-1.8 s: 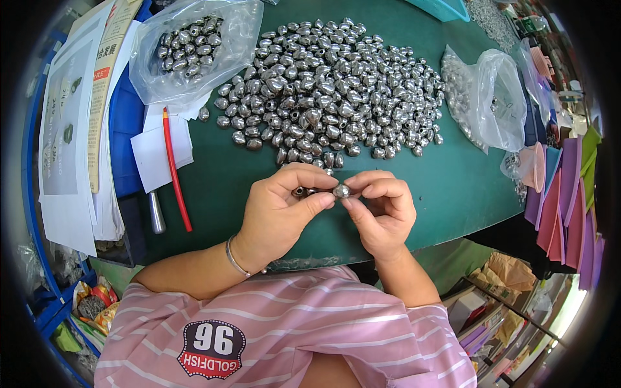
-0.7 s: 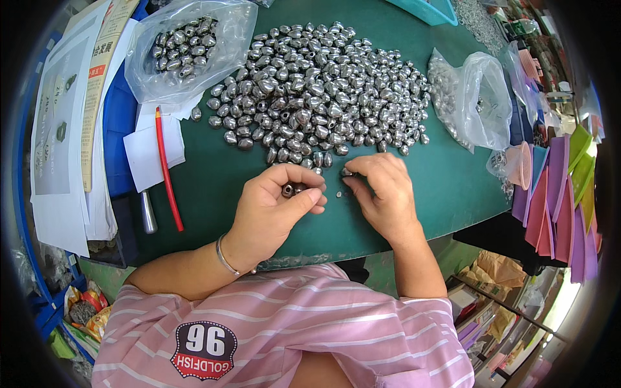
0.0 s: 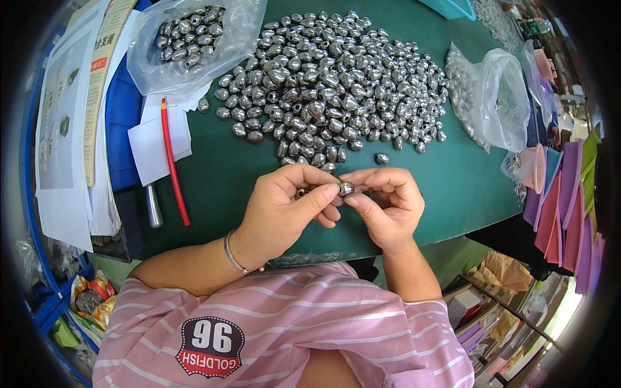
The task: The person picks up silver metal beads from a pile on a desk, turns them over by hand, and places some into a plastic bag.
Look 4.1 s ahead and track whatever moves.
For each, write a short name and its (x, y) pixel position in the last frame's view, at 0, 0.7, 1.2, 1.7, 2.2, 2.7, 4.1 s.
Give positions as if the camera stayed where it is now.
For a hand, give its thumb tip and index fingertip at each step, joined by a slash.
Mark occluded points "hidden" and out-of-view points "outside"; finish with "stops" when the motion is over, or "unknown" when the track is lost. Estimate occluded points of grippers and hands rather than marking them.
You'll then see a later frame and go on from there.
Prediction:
silver metal bead: (356, 145) (356, 145) (350, 177) (341, 182) (343, 185) hidden hidden
left hand: (330, 187)/(337, 185) (324, 181)/(330, 172) (332, 180)/(333, 170) (330, 189)/(335, 173) (330, 194)/(334, 179) (307, 164)/(325, 175) (299, 159)/(322, 167)
right hand: (349, 198)/(366, 179) (387, 149)/(384, 139) (347, 183)/(366, 177) (344, 191)/(368, 182) (343, 194)/(374, 184) (393, 162)/(400, 159) (397, 162)/(402, 154)

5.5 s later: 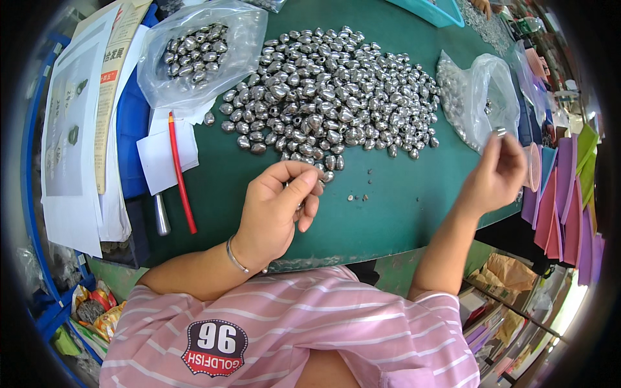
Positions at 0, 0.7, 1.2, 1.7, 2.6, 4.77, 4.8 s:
handful of silver beads: (300, 207) (299, 187) (305, 195) (291, 189) (304, 193) stops
silver metal bead: hidden (350, 176) (342, 188) (408, 161) hidden hidden hidden
silver metal bead: hidden (331, 167) (331, 167) (331, 167) (342, 184) hidden hidden
left hand: (308, 174)/(319, 175) (323, 181)/(329, 176) (332, 196)/(334, 182) (315, 183)/(321, 175) (329, 187)/(333, 177) (332, 191)/(333, 184) (332, 191)/(333, 184)
right hand: (492, 136)/(505, 138) (347, 184)/(357, 166) (344, 198)/(365, 181) (400, 167)/(423, 164) (340, 188)/(357, 170) (339, 195)/(351, 181) (340, 195)/(352, 180)

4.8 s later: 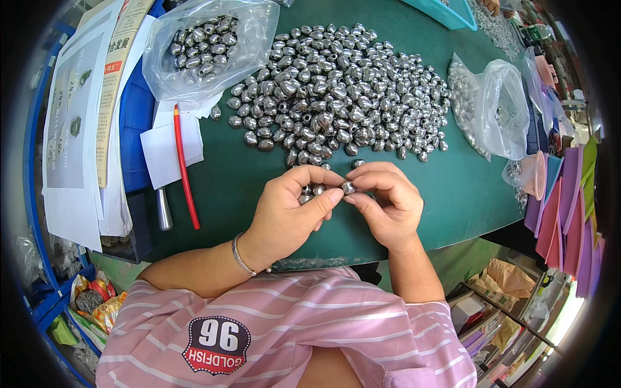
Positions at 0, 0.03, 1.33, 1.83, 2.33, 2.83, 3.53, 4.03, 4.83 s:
silver metal bead: (358, 164) (358, 164) (358, 164) (323, 187) (347, 212) (394, 181) hidden hidden hidden
silver metal bead: (351, 148) (351, 148) (351, 148) (351, 148) (351, 148) (351, 148) (356, 171) (364, 203) hidden
left hand: (338, 192)/(340, 184) (338, 192)/(339, 184) (160, 53)/(189, 34) (300, 193)/(299, 176) (331, 210)/(336, 201) (328, 202)/(332, 195) (313, 186)/(316, 161) (345, 206)/(345, 198) (314, 183)/(317, 179)
right hand: (346, 195)/(358, 182) (346, 196)/(359, 182) (371, 197)/(369, 191) (326, 195)/(326, 178) (344, 218)/(376, 193) (394, 185)/(403, 186) (355, 177)/(362, 162) (355, 207)/(386, 190) (342, 182)/(351, 171)

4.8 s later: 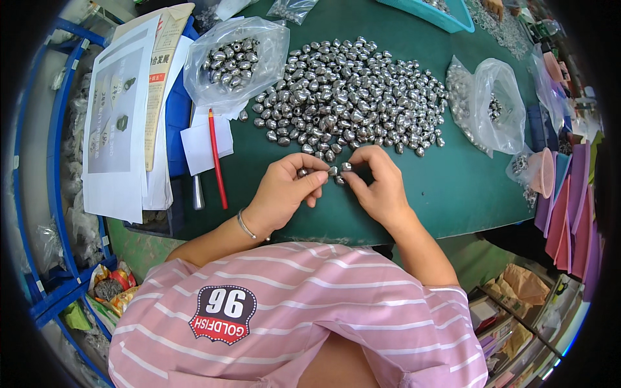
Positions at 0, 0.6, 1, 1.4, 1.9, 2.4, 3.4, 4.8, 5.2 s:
silver metal bead: (346, 167) (374, 165) hidden hidden hidden hidden hidden hidden hidden
silver metal bead: hidden (354, 144) (355, 145) (351, 154) (347, 165) (337, 164) (341, 184) hidden hidden
silver metal bead: hidden hidden hidden hidden hidden hidden (370, 161) (350, 186) (351, 190)
handful of silver beads: (304, 173) (311, 178) (309, 175) (310, 177) (312, 177) (311, 172) hidden (313, 183) (314, 184)
left hand: (323, 172)/(326, 169) (331, 180)/(333, 180) (331, 176)/(332, 175) (331, 179)/(333, 178) (332, 179)/(335, 175) (329, 175)/(333, 161) (330, 176)/(334, 176) (338, 188)/(342, 185) (339, 189)/(344, 186)
right hand: (348, 173)/(354, 162) (382, 163)/(393, 158) (373, 139)/(367, 130) (356, 163)/(351, 152) (357, 170)/(353, 160) (349, 173)/(345, 162) (343, 190)/(357, 183) (346, 194)/(361, 184) (349, 195)/(364, 187)

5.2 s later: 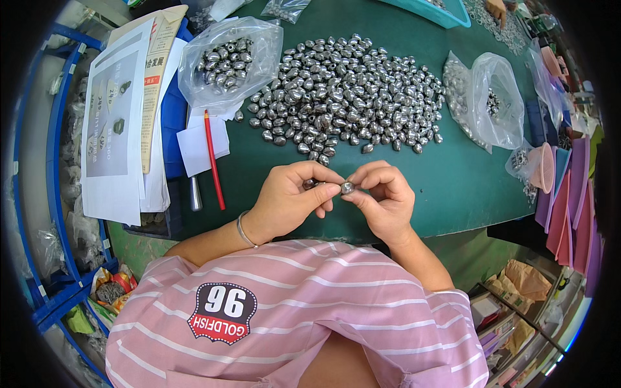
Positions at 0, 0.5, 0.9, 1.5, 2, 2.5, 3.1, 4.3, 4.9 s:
silver metal bead: (368, 148) (366, 152) (344, 184) (344, 190) hidden hidden hidden hidden hidden
silver metal bead: hidden hidden hidden hidden hidden hidden (343, 151) (353, 161) (348, 183)
left hand: (334, 188)/(339, 184) (321, 171)/(332, 175) (330, 181)/(334, 178) (332, 183)/(336, 186) (324, 178)/(327, 180) (324, 177)/(328, 177) (329, 177)/(332, 178) (284, 121)/(292, 110) (336, 179)/(340, 177)
right hand: (345, 194)/(360, 186) (372, 157)/(369, 145) (341, 190)/(357, 166) (343, 197)/(364, 171) (410, 110)/(411, 100) (345, 154)/(345, 143) (342, 184)/(360, 160) (357, 166)/(357, 155) (343, 191)/(369, 163)

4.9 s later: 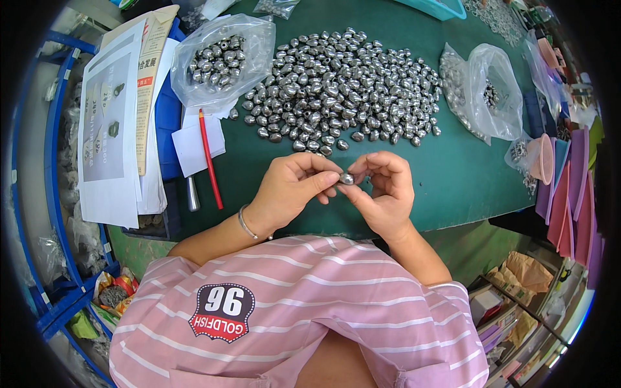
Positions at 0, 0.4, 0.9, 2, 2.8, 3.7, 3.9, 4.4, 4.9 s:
silver metal bead: (346, 178) (349, 181) (353, 181) (342, 173) (310, 182) (307, 174) (308, 188) hidden hidden
silver metal bead: (357, 137) (357, 137) (357, 137) (357, 137) (356, 136) (341, 179) hidden hidden hidden
left hand: (334, 174)/(339, 172) (336, 179)/(343, 177) (338, 184)/(342, 180) (328, 171)/(333, 168) (314, 156)/(326, 168) (327, 170)/(335, 173) (315, 162)/(327, 167) (313, 165)/(320, 165) (311, 163)/(318, 156)
right hand: (341, 186)/(367, 157) (345, 188)/(372, 162) (353, 189)/(374, 169) (338, 182)/(351, 159) (362, 142)/(362, 131) (339, 186)/(354, 165) (338, 176)/(335, 168) (339, 153)/(336, 145) (337, 155)/(337, 142)

